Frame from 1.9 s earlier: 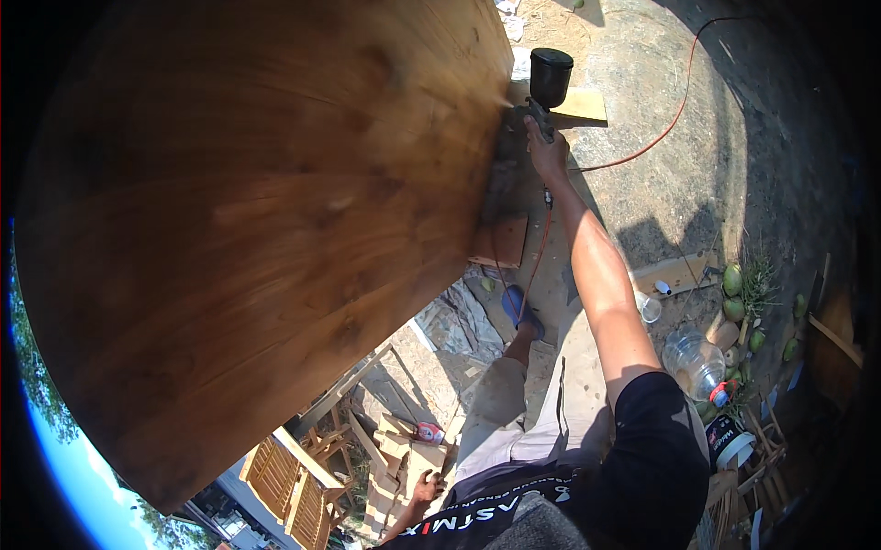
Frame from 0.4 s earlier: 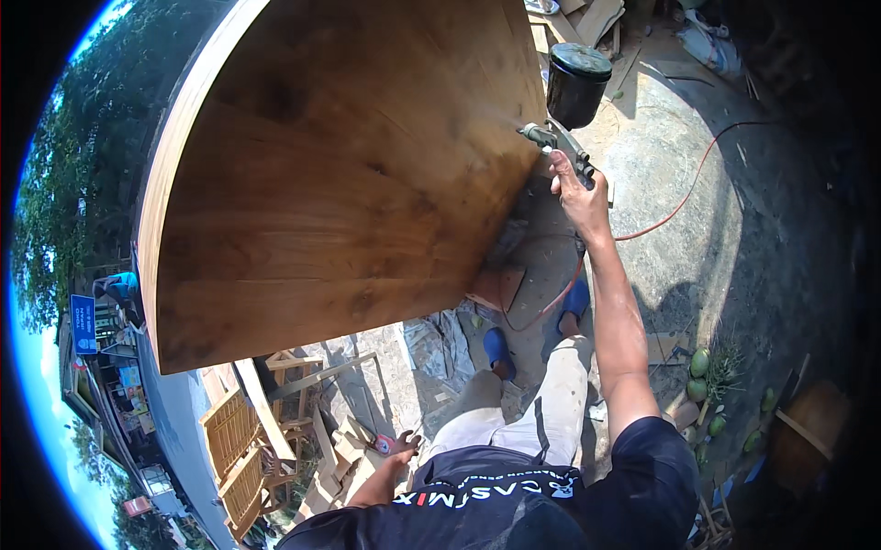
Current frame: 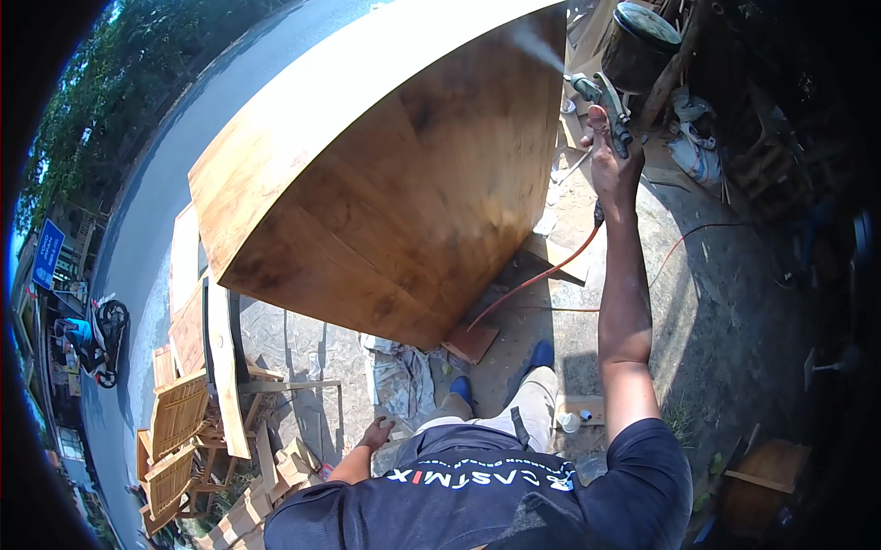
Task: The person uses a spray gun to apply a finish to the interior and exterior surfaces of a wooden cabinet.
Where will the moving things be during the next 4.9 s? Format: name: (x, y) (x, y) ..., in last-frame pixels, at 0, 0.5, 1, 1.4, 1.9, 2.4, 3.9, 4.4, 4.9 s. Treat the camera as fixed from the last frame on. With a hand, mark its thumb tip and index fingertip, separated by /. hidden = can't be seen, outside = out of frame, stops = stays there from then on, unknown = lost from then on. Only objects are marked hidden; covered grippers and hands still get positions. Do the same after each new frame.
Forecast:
spray gun with black paint cup: (619, 89) (405, 152) (236, 340) (434, 134) (632, 17) (711, 190) (680, 63) (661, 87) (646, 61)
red air hose: (540, 276) (477, 367) (473, 455) (638, 371) (630, 182) (640, 230) (693, 105) stops
left hand: (395, 423)/(384, 418) (388, 414)/(378, 409) (389, 426)/(380, 424) (387, 420)/(380, 417) (423, 384)/(411, 382) (557, 301)/(547, 308) (652, 39)/(631, 34) (750, 24)/(737, 11) unknown
right hand: (590, 113)/(587, 116) (409, 228)/(430, 215) (276, 400)/(277, 371) (424, 186)/(444, 194) (614, 27)/(620, 45) (704, 198)/(692, 198) (690, 76)/(684, 80) (678, 100)/(676, 105) (661, 77)/(655, 74)

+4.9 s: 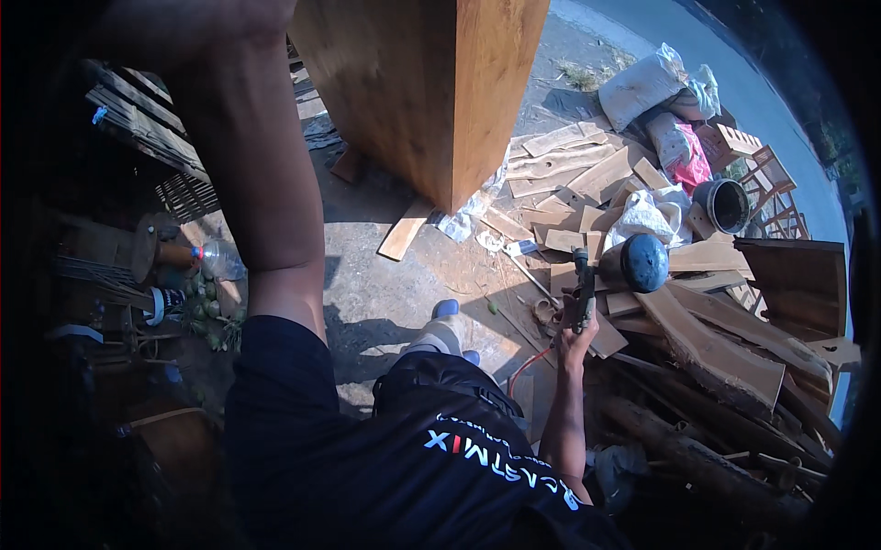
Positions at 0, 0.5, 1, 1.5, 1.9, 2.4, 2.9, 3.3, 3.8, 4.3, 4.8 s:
spray gun with black paint cup: (600, 275) (594, 222) (640, 183) (678, 245) (681, 283) (701, 284) (674, 233) (668, 156) (636, 99) (614, 66) (613, 40)
red air hose: (520, 368) (527, 305) (518, 287) (514, 329) (530, 338) (538, 333) (537, 280) (538, 244) (532, 209) (555, 174) (554, 142)
right hand: (571, 306)/(575, 293) (557, 241)/(557, 232) (622, 211)/(603, 207) (667, 264)/(648, 258) (672, 303)/(657, 303) (693, 299)/(677, 299) (664, 243)/(653, 247) (659, 160)/(646, 172) (627, 102)/(619, 114) (615, 72)/(607, 78) (613, 43)/(605, 51)

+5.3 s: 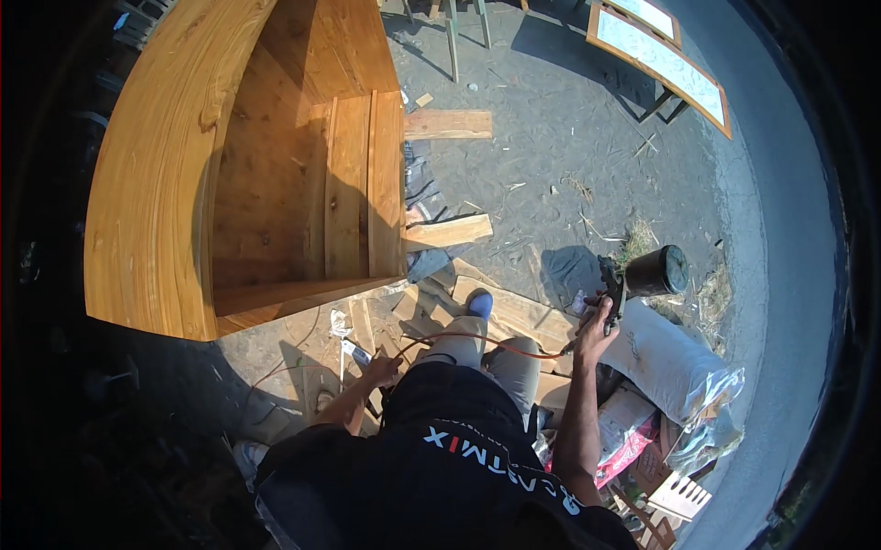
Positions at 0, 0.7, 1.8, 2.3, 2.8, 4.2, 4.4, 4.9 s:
spray gun with black paint cup: (624, 282) (485, 133) (368, 96) (368, 131) (363, 201) (345, 196) (344, 215) (335, 248)
red air hose: (475, 337) (500, 283) (451, 194) (468, 213) (480, 258) (459, 251) (459, 256) (465, 263)
left hand: (400, 360)/(395, 374) (468, 344)/(465, 356) (454, 257)/(452, 266) (464, 273)/(465, 285) (481, 294)/(485, 306) (471, 289)/(476, 301) (472, 293)/(477, 305) (478, 296)/(483, 308)
right hand: (608, 298)/(592, 299) (483, 152)/(488, 157) (365, 108)/(380, 106) (372, 142)/(381, 140) (372, 211)/(384, 206) (353, 206)/(364, 203) (353, 223)/(362, 222) (350, 254)/(361, 248)

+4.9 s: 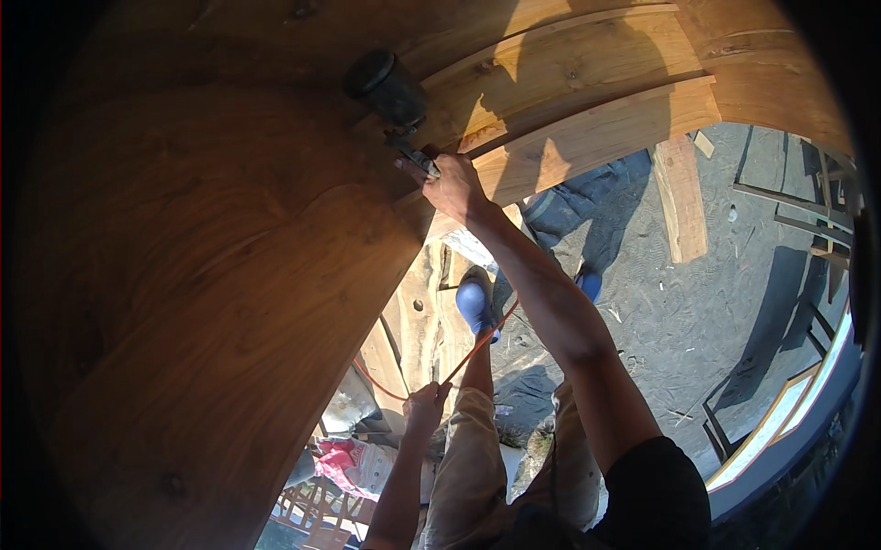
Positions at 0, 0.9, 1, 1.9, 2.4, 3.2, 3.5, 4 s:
spray gun with black paint cup: (405, 129) (690, 40) (705, 35) (496, 37) (373, 91) outside outside outside
red air hose: (489, 335) (582, 271) (591, 262) (531, 302) (504, 310) (557, 252) (575, 243) (579, 251)
left hand: (449, 386)/(437, 397) (500, 355)/(485, 363) (511, 345)/(498, 346) (474, 370)/(460, 382) (464, 383)/(454, 396) (490, 363)/(477, 373) (513, 343)/(498, 354) (510, 335)/(496, 347)
right hand: (408, 168)/(433, 177) (667, 44)/(672, 66) (684, 37)/(692, 57) (488, 61)/(503, 74) (371, 123)/(390, 120) (576, 5)/(589, 31) (634, 2)/(646, 30) (629, 12)/(629, 26)

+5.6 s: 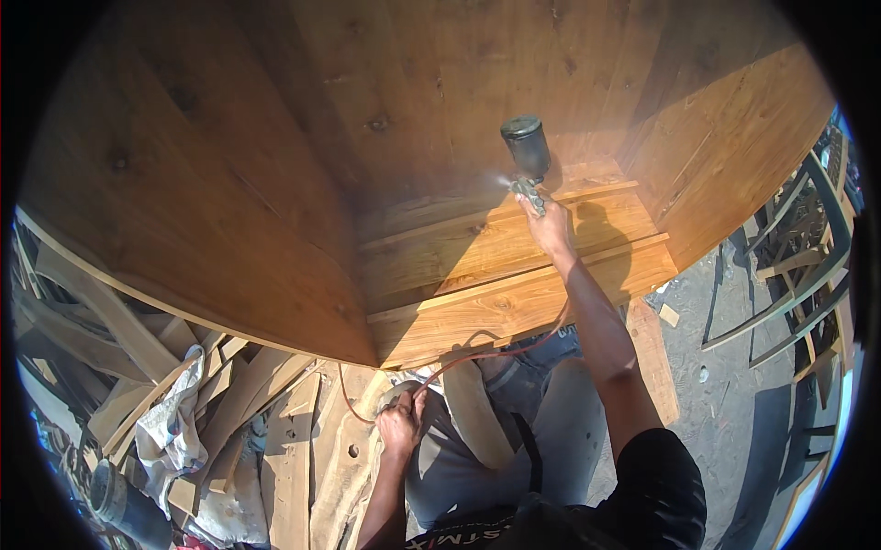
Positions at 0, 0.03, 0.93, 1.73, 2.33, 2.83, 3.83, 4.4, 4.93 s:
spray gun with black paint cup: (531, 177) (530, 172) (470, 148) (417, 113) (377, 104) (406, 205) (397, 210) (354, 94) hidden
red air hose: (485, 355) (485, 354) (460, 335) (440, 328) (430, 322) (417, 351) (405, 343) (413, 330) (374, 285)
left hand: (422, 395)/(411, 404) (422, 394)/(411, 403) (412, 388)/(403, 400) (401, 389)/(396, 404) (395, 390)/(391, 405) (391, 394)/(387, 409) (389, 398)/(386, 415) (397, 400)/(393, 413) (404, 454)/(389, 469)
right hand: (520, 194)/(528, 200) (518, 190)/(526, 195) (460, 175)/(480, 191) (410, 148)/(430, 160) (369, 137)/(394, 153) (406, 229)/(424, 237) (386, 228)/(403, 238) (353, 132)/(380, 145) unknown

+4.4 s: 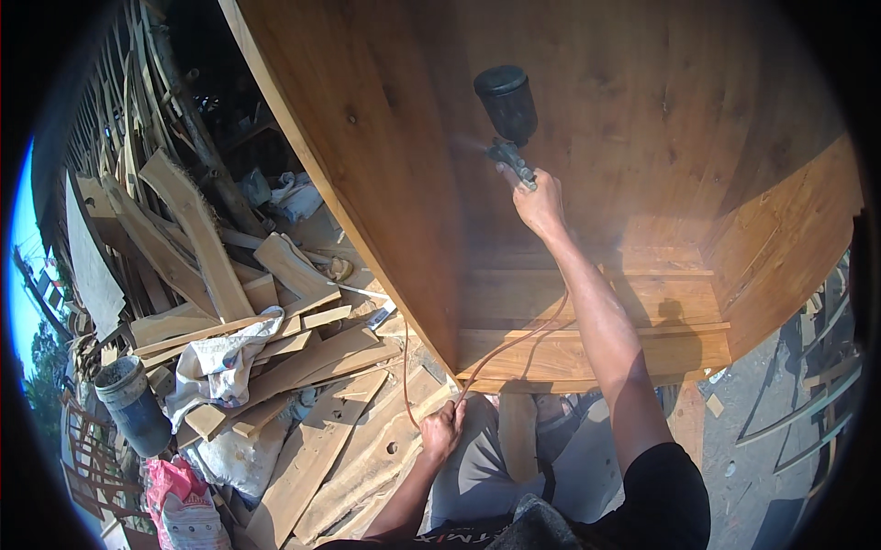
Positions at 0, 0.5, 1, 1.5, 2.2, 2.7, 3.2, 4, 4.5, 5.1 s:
spray gun with black paint cup: (512, 143) outside (526, 26) hidden hidden hidden hidden hidden hidden hidden
red air hose: (498, 349) (492, 292) (480, 381) outside hidden hidden hidden outside outside outside
left hand: (463, 404)/(454, 416) (470, 432)/(448, 446) (374, 459)/(355, 470) (373, 549)/(393, 516) unknown
right hand: (506, 171)/(522, 188) outside (507, 42)/(521, 77) (840, 385)/(821, 388) unknown

